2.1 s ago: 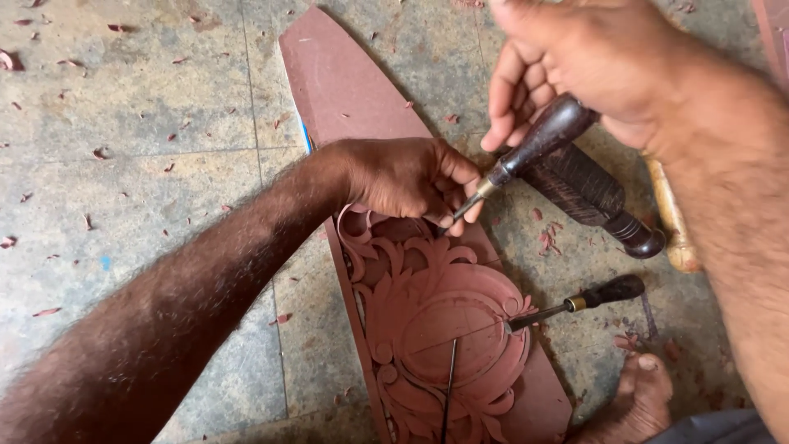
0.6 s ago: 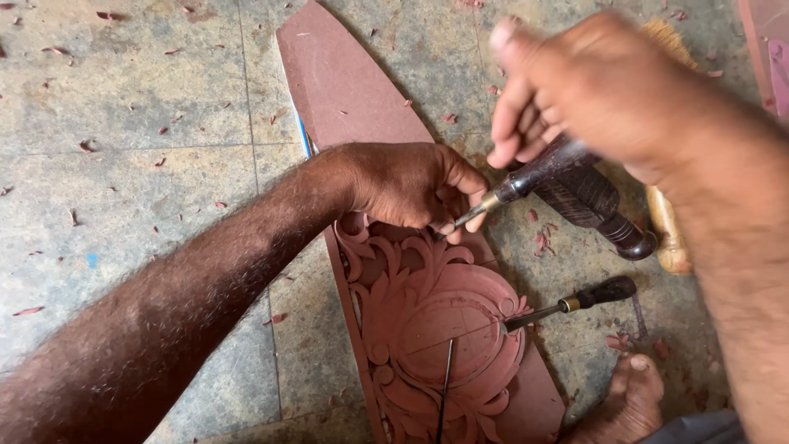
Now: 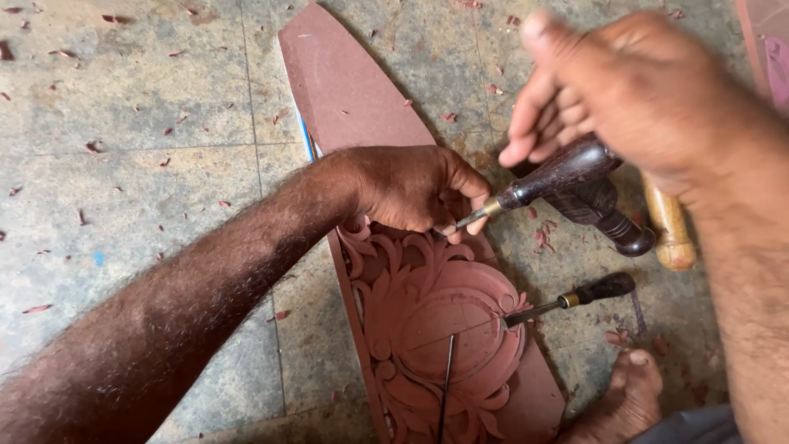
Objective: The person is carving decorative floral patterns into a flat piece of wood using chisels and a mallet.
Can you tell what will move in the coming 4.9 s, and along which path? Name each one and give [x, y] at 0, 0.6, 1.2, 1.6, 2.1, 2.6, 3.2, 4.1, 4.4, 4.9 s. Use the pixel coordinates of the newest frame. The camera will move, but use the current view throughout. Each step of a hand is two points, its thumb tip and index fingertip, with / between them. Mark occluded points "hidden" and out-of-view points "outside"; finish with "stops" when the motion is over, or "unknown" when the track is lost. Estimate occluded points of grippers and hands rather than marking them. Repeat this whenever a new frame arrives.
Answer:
dark-handled carving chisel: [513, 197] [517, 205] [508, 217] outside [189, 119] [364, 170] [384, 176] [409, 183] [408, 184] [408, 195]
left hand: [460, 243]/[477, 238] [455, 247]/[473, 242] [445, 249]/[470, 248] [449, 78]/[476, 75] [352, 173]/[343, 165] [419, 206]/[412, 201] [419, 207]/[413, 199] [427, 221]/[416, 208] [429, 221]/[413, 209] [433, 216]/[437, 220]
right hand: [536, 31]/[526, 131] outside/[588, 73] [561, 45]/[537, 143] [473, 197]/[485, 209] [430, 204]/[447, 212] [440, 31]/[467, 63] outside/[360, 71] [206, 72]/[342, 152] [257, 66]/[363, 137] [276, 101]/[387, 155]

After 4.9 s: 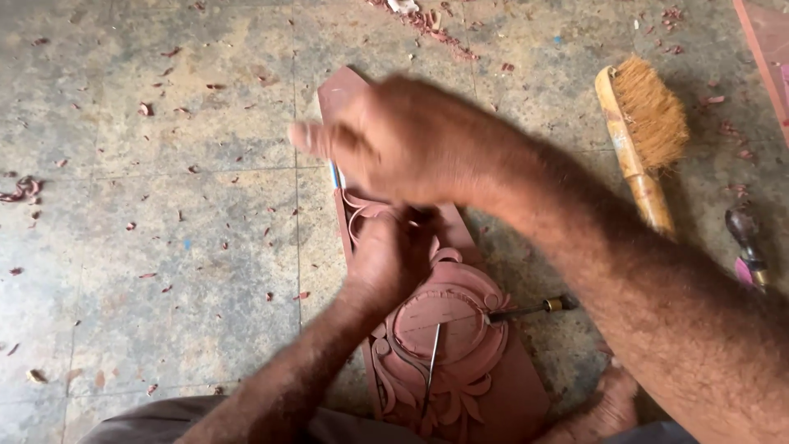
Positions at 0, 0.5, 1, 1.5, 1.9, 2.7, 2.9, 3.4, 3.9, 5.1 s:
dark-handled carving chisel: [419, 215] [418, 206] [548, 217] [541, 302] [514, 306] [476, 319] [478, 319] [478, 316] [474, 313] [470, 314]
left hand: [438, 231]/[443, 235] [431, 233]/[421, 221] [442, 244]/[434, 211] [437, 319]/[439, 246] [432, 312]/[434, 318] [462, 280]/[466, 297] [461, 279]/[466, 295] [461, 278]/[466, 295] [457, 272]/[464, 289] [460, 271]/[464, 289]
right hand: [314, 142]/[379, 174] [303, 135]/[377, 160] [543, 231]/[549, 231] [547, 324]/[538, 318] [512, 332]/[517, 306] [475, 338]/[479, 304] [472, 331]/[479, 298] [473, 329]/[481, 299] [469, 324]/[473, 297] [464, 332]/[471, 300]

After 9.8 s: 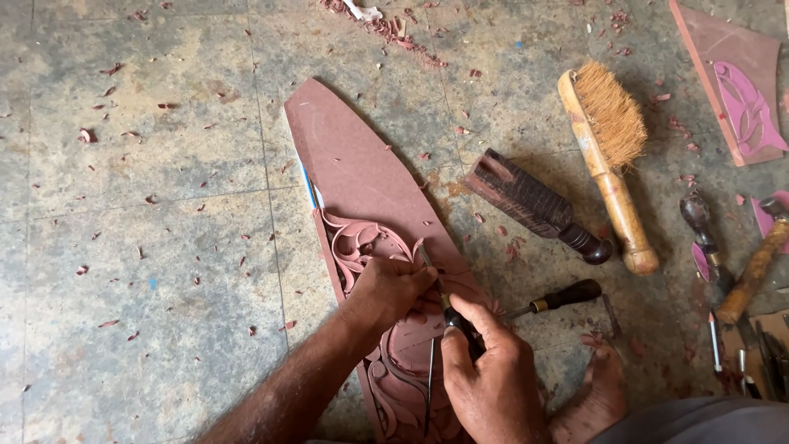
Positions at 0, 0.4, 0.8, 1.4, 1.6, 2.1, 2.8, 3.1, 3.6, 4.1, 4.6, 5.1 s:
dark-handled carving chisel: [450, 313] [450, 303] [449, 312] [450, 303] [452, 310] [453, 306] [453, 306] [468, 289] [468, 288] [464, 289] [440, 329] [173, 117]
left hand: [433, 271]/[437, 289] [434, 262]/[440, 277] [432, 272]/[437, 293] [433, 262]/[439, 276] [435, 269]/[441, 288] [437, 266]/[445, 284] [436, 267]/[442, 286] [406, 253]/[409, 259] [392, 276]/[407, 243] [371, 258]/[372, 230] [395, 334]/[399, 322] [221, 151]/[230, 140]
right hand: [448, 326]/[452, 294] [450, 317]/[455, 286] [451, 329]/[453, 297] [451, 319]/[454, 288] [451, 328]/[453, 294] [456, 324]/[457, 293] [457, 322]/[461, 290] [467, 312]/[468, 275] [471, 306]/[469, 276] [467, 306]/[466, 275] [467, 333]/[441, 321] [513, 286]/[509, 260]

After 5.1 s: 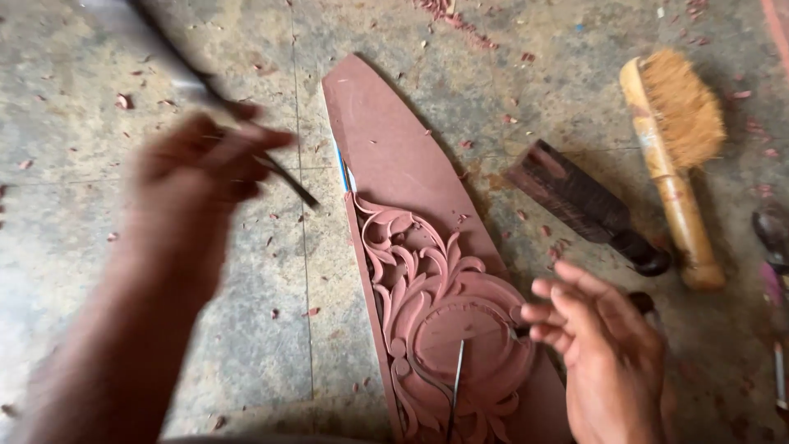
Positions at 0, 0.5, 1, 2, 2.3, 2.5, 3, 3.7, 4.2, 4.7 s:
dark-handled carving chisel: [207, 94] [72, 95] [240, 129] [339, 137] [423, 155] [427, 158] [443, 167] [452, 171] [461, 177] [463, 181]
left hand: [255, 132]/[266, 121] [95, 91]/[106, 89] [294, 170]/[290, 146] [398, 162]/[390, 151] [455, 190]/[442, 179] [458, 197]/[439, 181] [461, 204]/[439, 187] [469, 211]/[448, 194] [472, 220]/[448, 199] [470, 223]/[445, 183]
right hand: [567, 298]/[562, 268] [573, 341]/[558, 321] [507, 301]/[502, 282] [590, 247]/[578, 257] [574, 106]/[573, 128] [478, 61]/[492, 85] [355, 5]/[401, 36] [350, 32]/[398, 116] [383, 78]/[412, 124] [398, 63]/[416, 122]

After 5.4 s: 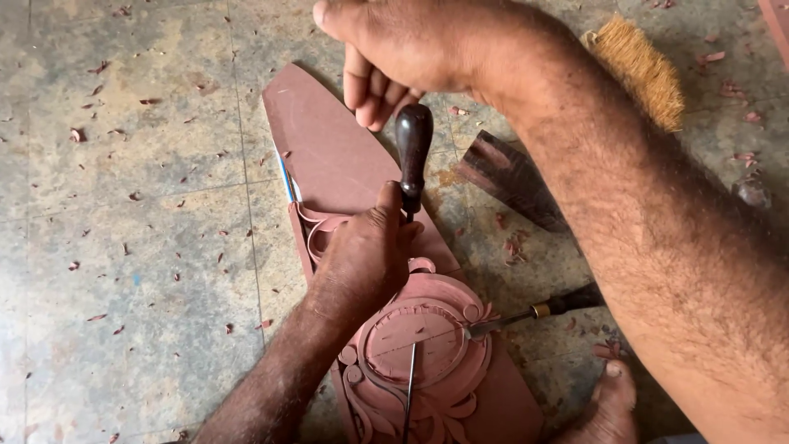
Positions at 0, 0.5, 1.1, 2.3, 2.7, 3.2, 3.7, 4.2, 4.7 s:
dark-handled carving chisel: [412, 189] [416, 197] [417, 205] [544, 314] [510, 294] [497, 353] [504, 382] [519, 401] [516, 370]
left hand: [417, 230]/[399, 206] [418, 235]/[402, 214] [412, 238]/[400, 194] [271, 205]/[264, 177] [269, 204]/[270, 182] [279, 194]/[279, 177] [271, 234]/[268, 216] [382, 393]/[371, 379] outside
right hand: [323, 3]/[351, 95] [333, 21]/[357, 101] [318, 102]/[373, 163] [542, 350]/[528, 312] [497, 310]/[496, 294] [507, 366]/[486, 338] [525, 394]/[501, 367] [540, 417]/[517, 392] [504, 388]/[510, 361]

